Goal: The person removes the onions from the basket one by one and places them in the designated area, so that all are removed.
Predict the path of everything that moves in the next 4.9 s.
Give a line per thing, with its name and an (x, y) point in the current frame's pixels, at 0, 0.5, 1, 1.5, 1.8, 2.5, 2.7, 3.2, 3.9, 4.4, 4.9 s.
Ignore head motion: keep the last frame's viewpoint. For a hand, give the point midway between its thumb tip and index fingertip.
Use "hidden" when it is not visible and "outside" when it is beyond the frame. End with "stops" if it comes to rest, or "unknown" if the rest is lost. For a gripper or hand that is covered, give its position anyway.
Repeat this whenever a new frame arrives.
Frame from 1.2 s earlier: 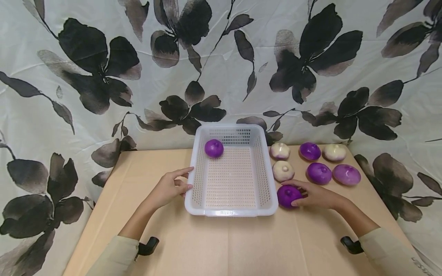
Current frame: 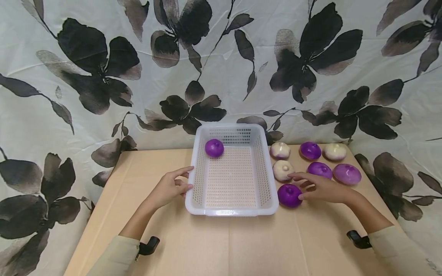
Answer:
purple onion: (214, 148) (214, 148) (214, 148) (214, 148) (214, 148) (214, 148) (214, 148) (213, 148) (215, 146) (219, 139) (231, 133)
right hand: (294, 187) (283, 165) (248, 145) (225, 139) (222, 140) (216, 144) (215, 144) (213, 146) (215, 144) (218, 137) (228, 131)

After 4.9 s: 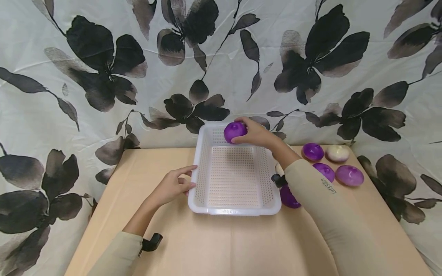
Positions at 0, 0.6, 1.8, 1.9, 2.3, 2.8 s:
purple onion: (235, 133) (265, 140) (325, 190) (328, 193) (329, 198) (329, 198)
right hand: (232, 131) (263, 138) (325, 188) (327, 192) (328, 196) (329, 196)

